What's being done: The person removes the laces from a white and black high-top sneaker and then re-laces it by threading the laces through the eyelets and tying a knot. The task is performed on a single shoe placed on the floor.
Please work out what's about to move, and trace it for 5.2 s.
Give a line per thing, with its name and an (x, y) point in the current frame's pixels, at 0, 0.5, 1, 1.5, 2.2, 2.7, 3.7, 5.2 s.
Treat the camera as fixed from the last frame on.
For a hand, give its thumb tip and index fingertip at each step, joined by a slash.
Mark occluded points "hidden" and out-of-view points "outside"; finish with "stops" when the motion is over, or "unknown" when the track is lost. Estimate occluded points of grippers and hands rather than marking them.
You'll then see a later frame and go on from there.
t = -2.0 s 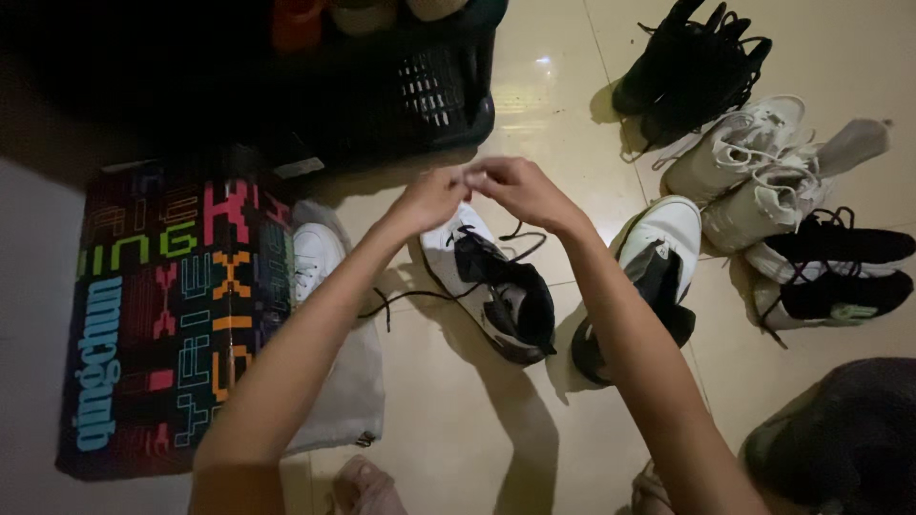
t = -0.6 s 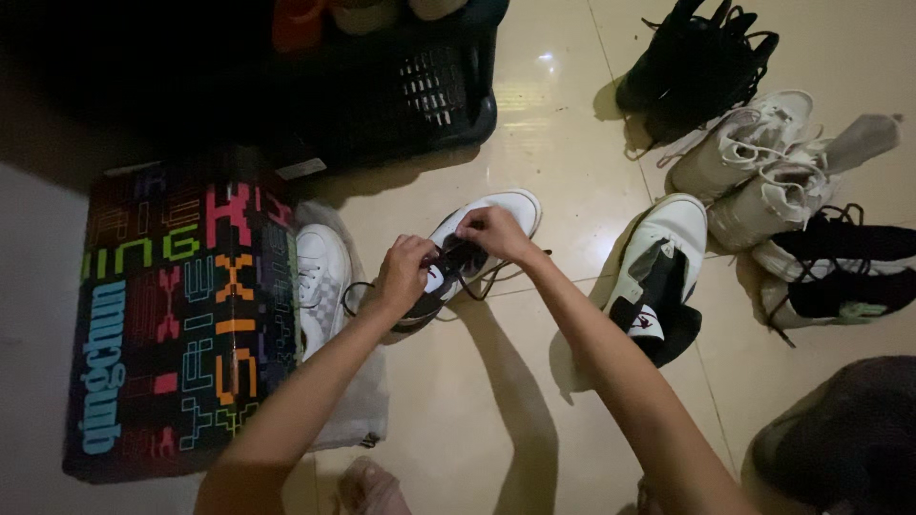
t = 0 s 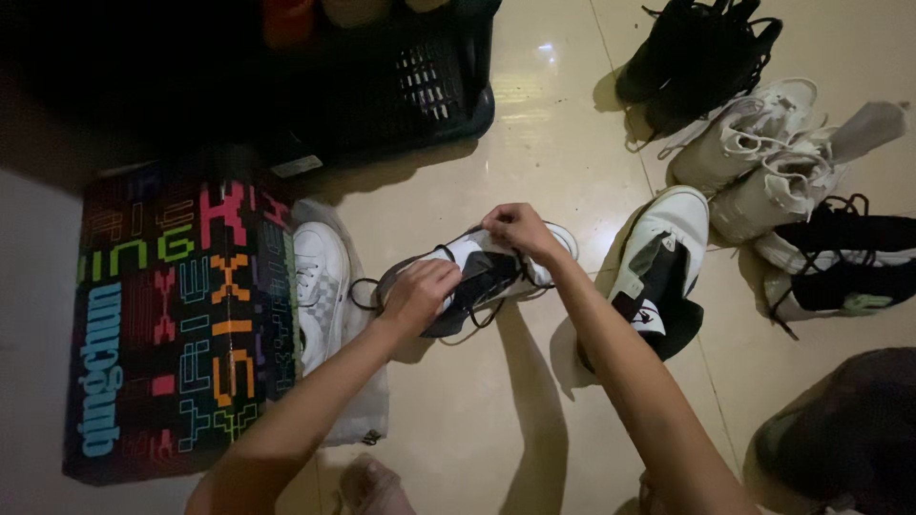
white and black high-top sneaker: (475, 276) (474, 273) (471, 270) (470, 269) (470, 268) (470, 267) (466, 251) (464, 236)
black shoelace: (479, 272) (476, 283) (471, 279) (468, 278) (467, 273) (462, 270) (475, 227) (470, 223)
left hand: (442, 289)/(456, 274) (445, 281)/(454, 269) (446, 275)/(453, 259) (448, 273)/(446, 256) (447, 270)/(441, 254) (442, 264)/(439, 249) (429, 230)/(425, 235) (432, 225)/(425, 235)
right hand: (486, 225)/(485, 230) (474, 263)/(472, 261) (468, 259)/(463, 256) (462, 257)/(461, 256) (464, 249)/(459, 243) (468, 267)/(456, 263) (532, 164)/(525, 163) (505, 219)/(506, 225)

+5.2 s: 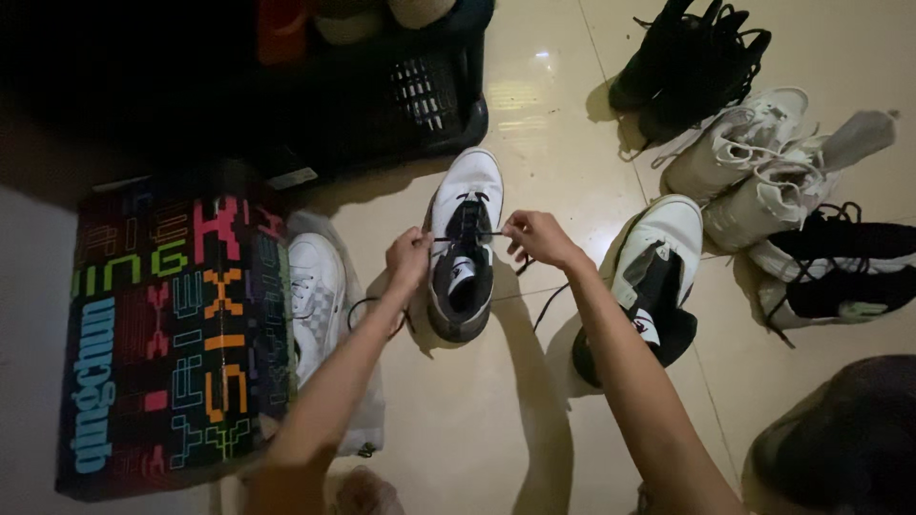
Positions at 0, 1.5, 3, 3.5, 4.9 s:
black shoelace: (469, 233) (487, 217) (467, 228) stops
left hand: (432, 235)/(425, 245) (445, 267)/(448, 247) (464, 268)/(459, 248) (465, 268)/(460, 248) (454, 259)/(459, 250)
right hand: (504, 230)/(505, 235) (815, 139)/(797, 132) (490, 251)/(496, 240) (483, 256)/(480, 251) (475, 261)/(473, 255)

